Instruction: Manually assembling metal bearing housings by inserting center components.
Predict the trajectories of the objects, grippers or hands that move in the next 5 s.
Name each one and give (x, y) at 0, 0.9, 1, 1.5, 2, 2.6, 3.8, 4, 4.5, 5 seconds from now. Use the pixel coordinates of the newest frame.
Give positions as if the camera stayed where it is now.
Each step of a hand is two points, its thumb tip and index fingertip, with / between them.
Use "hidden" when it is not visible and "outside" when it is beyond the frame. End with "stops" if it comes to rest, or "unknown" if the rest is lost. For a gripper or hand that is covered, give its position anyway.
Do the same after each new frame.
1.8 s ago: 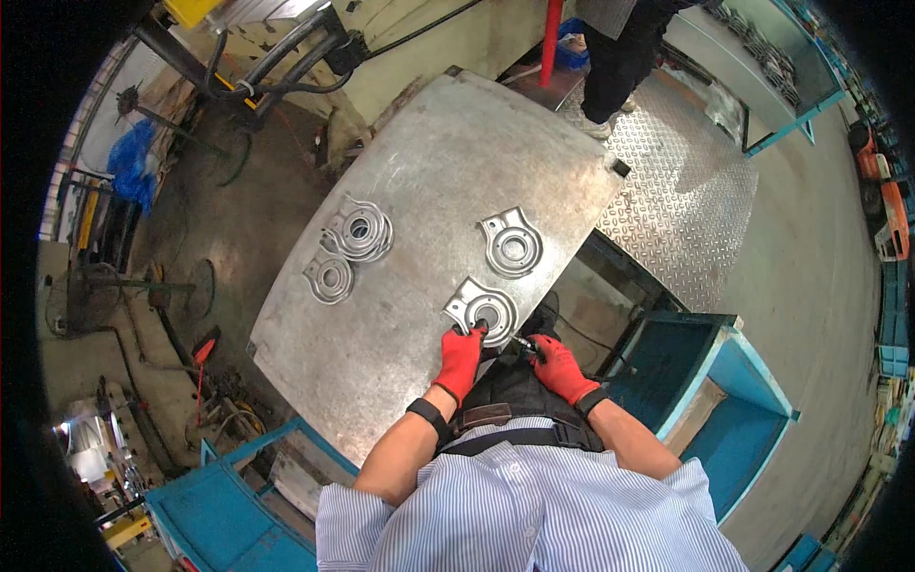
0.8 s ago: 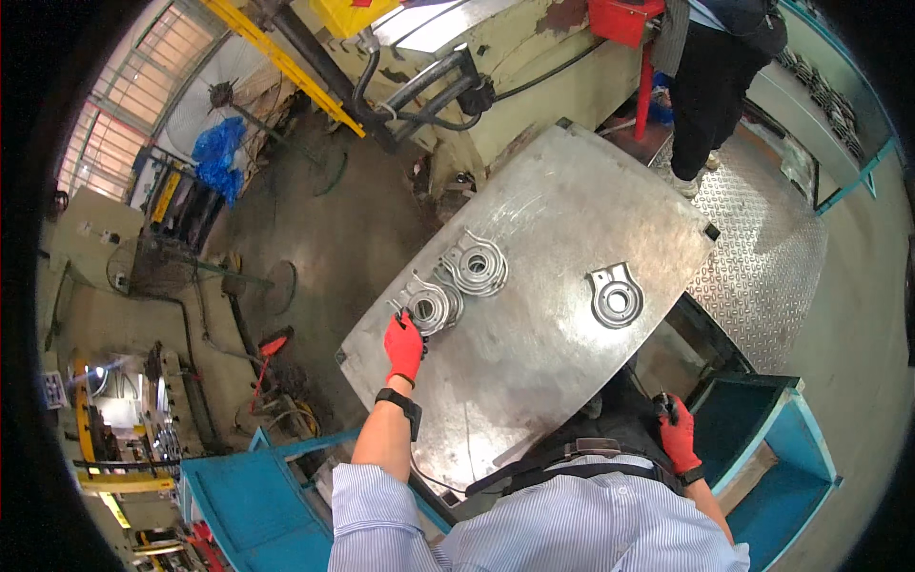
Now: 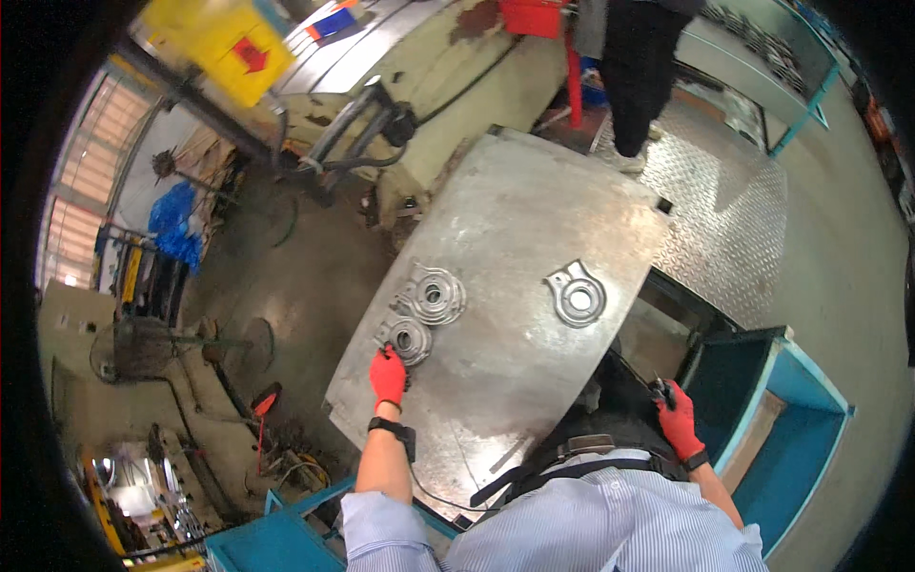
handheld pneumatic deburring tool: (663, 392) (643, 362) (640, 362) (620, 360) (619, 360) (627, 365) (620, 362) (621, 361) (623, 360) (648, 362)
stamped metal bearing housing: (578, 296) (571, 303) (583, 314) (579, 329) (577, 330) (575, 329) (578, 330) (576, 330) (581, 332) (465, 374)
left hand: (396, 344)/(395, 353) (574, 313)/(552, 315) (583, 321)/(575, 328) (578, 340)/(575, 345) (578, 341)/(574, 347) (575, 341)/(571, 346) (584, 340)/(579, 343) (580, 342)/(575, 346) (586, 340)/(583, 344) (454, 385)/(445, 391)
right hand: (668, 399)/(668, 384) (644, 373)/(645, 354) (641, 373)/(642, 354) (626, 370)/(624, 352) (624, 371)/(622, 353) (633, 378)/(631, 359) (628, 373)/(626, 354) (627, 374)/(626, 354) (629, 370)/(628, 350) (650, 371)/(653, 350)

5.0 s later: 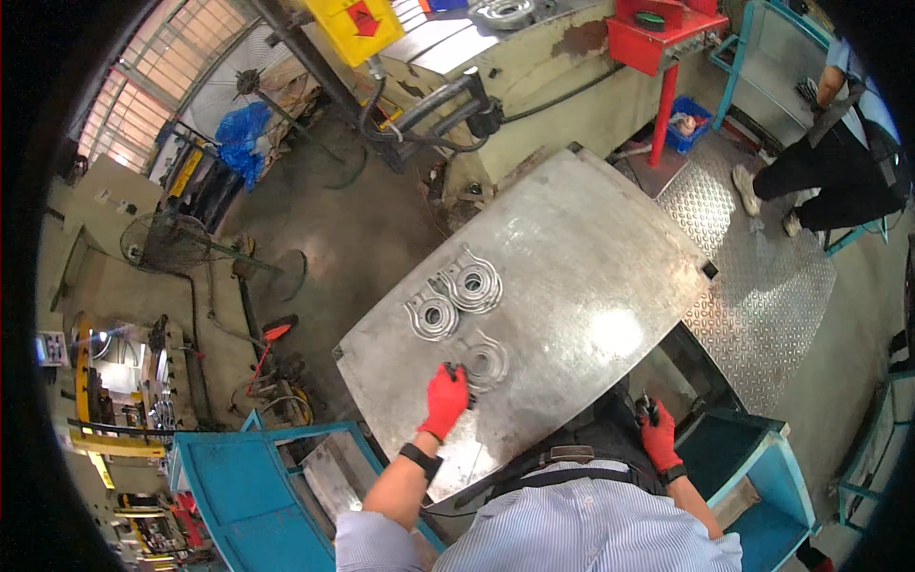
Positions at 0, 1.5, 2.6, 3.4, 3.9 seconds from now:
handheld pneumatic deburring tool: (649, 409) (677, 397) (725, 385) (699, 394) (661, 425)
stamped metal bearing housing: (479, 362) (431, 310) stops
stamped metal bearing housing: hidden outside (520, 17) (574, 309) (591, 330)
stamped metal bearing housing: hidden hidden hidden (578, 318) (593, 337)
left hand: (466, 368)/(455, 371) (462, 169)/(446, 165) (506, 56)/(496, 10) (558, 318)/(560, 308) (584, 328)/(572, 323)
right hand: (648, 419)/(657, 400) (672, 405)/(683, 392) (725, 391)/(731, 385) (700, 399)/(703, 387) (661, 431)/(664, 420)

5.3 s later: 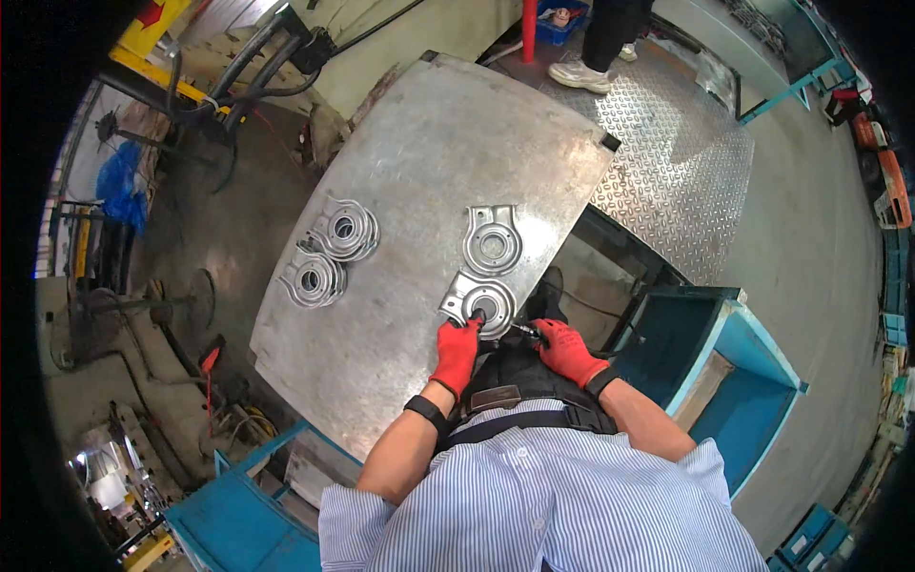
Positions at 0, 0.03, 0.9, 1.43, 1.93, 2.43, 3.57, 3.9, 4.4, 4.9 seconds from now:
handheld pneumatic deburring tool: (532, 333) (532, 334) (532, 335) (534, 330) (556, 323) (584, 327) (572, 327) (569, 327) (542, 326) (538, 325)
stamped metal bearing housing: (480, 306) (481, 306) (480, 307) (480, 307) (438, 335) (285, 287) (310, 270) stops
stamped metal bearing housing: (492, 243) (492, 243) (492, 243) (492, 243) (492, 243) (492, 243) (492, 243) (490, 245) (494, 287) (490, 288)
left hand: (484, 319)/(482, 322) (485, 319)/(482, 322) (483, 317)/(477, 323) (484, 319)/(479, 321) (437, 334)/(431, 342) (286, 291)/(290, 304) (459, 268)/(435, 256) (492, 256)/(463, 243) (496, 297)/(493, 298) (492, 300)/(489, 299)
right hand: (543, 346)/(539, 323) (543, 346)/(539, 323) (545, 349)/(541, 325) (543, 346)/(541, 322) (562, 336)/(560, 314) (589, 337)/(588, 318) (575, 339)/(580, 318) (570, 343)/(576, 321) (548, 340)/(547, 316) (545, 337)/(545, 315)

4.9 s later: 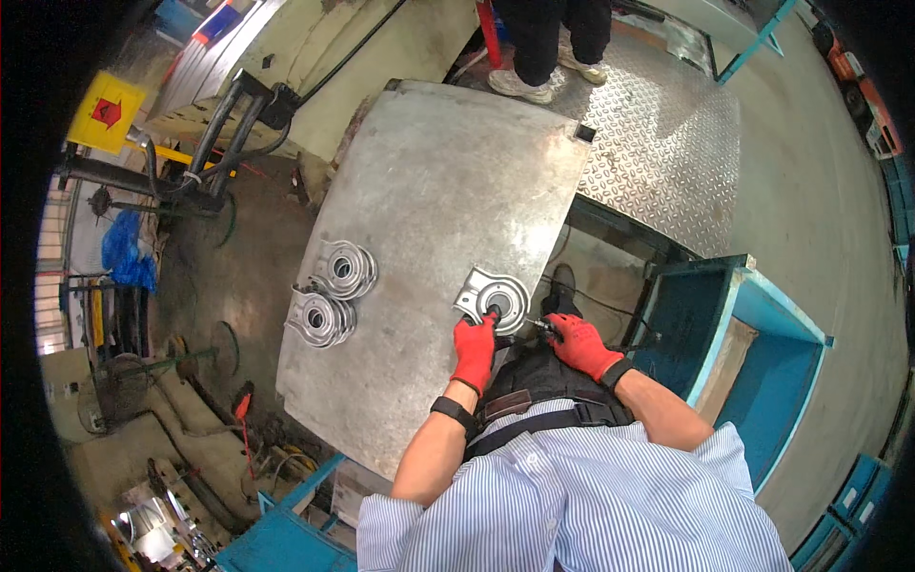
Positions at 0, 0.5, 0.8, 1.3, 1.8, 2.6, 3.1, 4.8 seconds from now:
handheld pneumatic deburring tool: (548, 329) (548, 329) (547, 328) (546, 328) (597, 319) (604, 317) (600, 314) (684, 281)
stamped metal bearing housing: (495, 302) (494, 301) (492, 302) (493, 301) (404, 290) (339, 273) (346, 268) hidden
left hand: (499, 313)/(496, 312) (499, 313)/(495, 315) (499, 312)/(496, 313) (500, 313)/(499, 313) (388, 301)/(377, 304) (327, 288)/(319, 296) (338, 287)/(326, 300) outside
right hand: (557, 340)/(554, 319) (554, 341)/(553, 318) (554, 341)/(551, 320) (556, 337)/(551, 315) (600, 327)/(600, 309) (613, 324)/(610, 308) (610, 326)/(609, 309) (683, 289)/(690, 280)

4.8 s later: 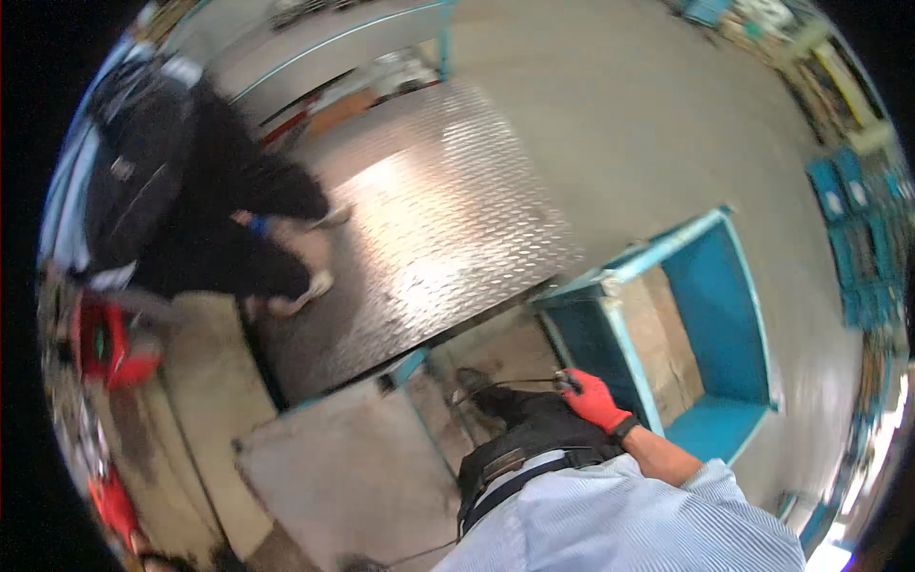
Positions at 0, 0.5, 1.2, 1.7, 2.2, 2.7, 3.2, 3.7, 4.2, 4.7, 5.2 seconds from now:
handheld pneumatic deburring tool: (566, 382) (549, 374) (514, 455) (521, 495) (507, 515) stops
stamped metal bearing housing: (94, 455) (165, 551) (402, 555) (426, 548) (447, 570) (466, 559) (463, 550) stops
stamped metal bearing housing: hidden (173, 559) (407, 569) (432, 561) (428, 553) stops
left hand: (118, 473)/(101, 473) (187, 550)/(146, 538) (413, 558)/(406, 554) (431, 551)/(428, 552) (457, 571)/(462, 570) (477, 554)/(476, 545) (472, 543)/(471, 538) stops
right hand: (571, 390)/(571, 373) (554, 380)/(546, 368) (525, 453)/(511, 448) (531, 501)/(514, 491) (519, 516)/(501, 510) stops

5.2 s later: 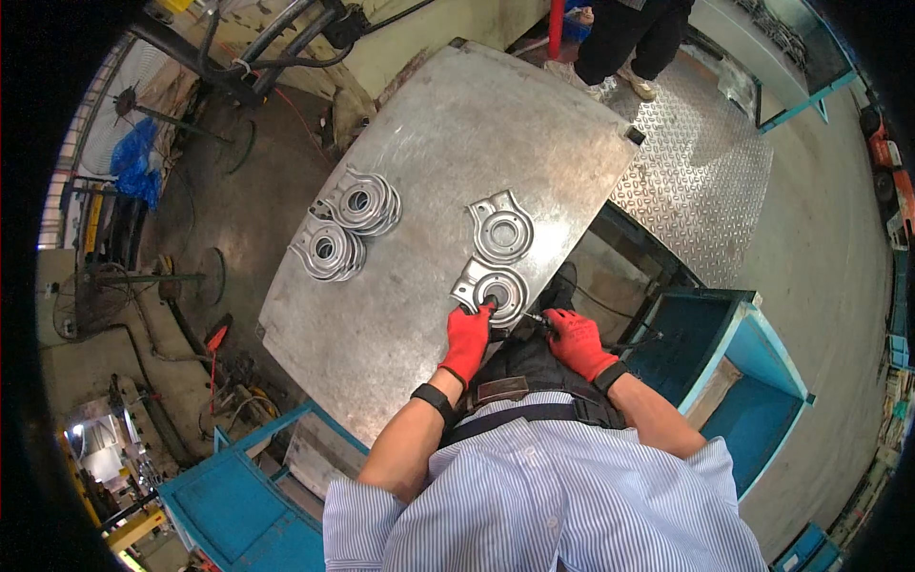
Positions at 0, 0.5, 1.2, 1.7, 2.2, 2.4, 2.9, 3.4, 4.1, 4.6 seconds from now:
handheld pneumatic deburring tool: (545, 323) (578, 313) (597, 321) (585, 323) (558, 321) (553, 318) stops
stamped metal bearing housing: (492, 293) (424, 325) (309, 297) stops
stamped metal bearing housing: (500, 230) (500, 230) (500, 230) (501, 226) (513, 273) stops
left hand: (496, 303)/(492, 305) (429, 330)/(430, 332) (310, 312)/(310, 310) (501, 240)/(462, 228) (511, 288)/(503, 281) stops
right hand: (551, 338)/(553, 315) (581, 325)/(584, 303) (598, 333)/(604, 313) (586, 336)/(592, 314) (565, 336)/(567, 313) (558, 332)/(562, 310) stops

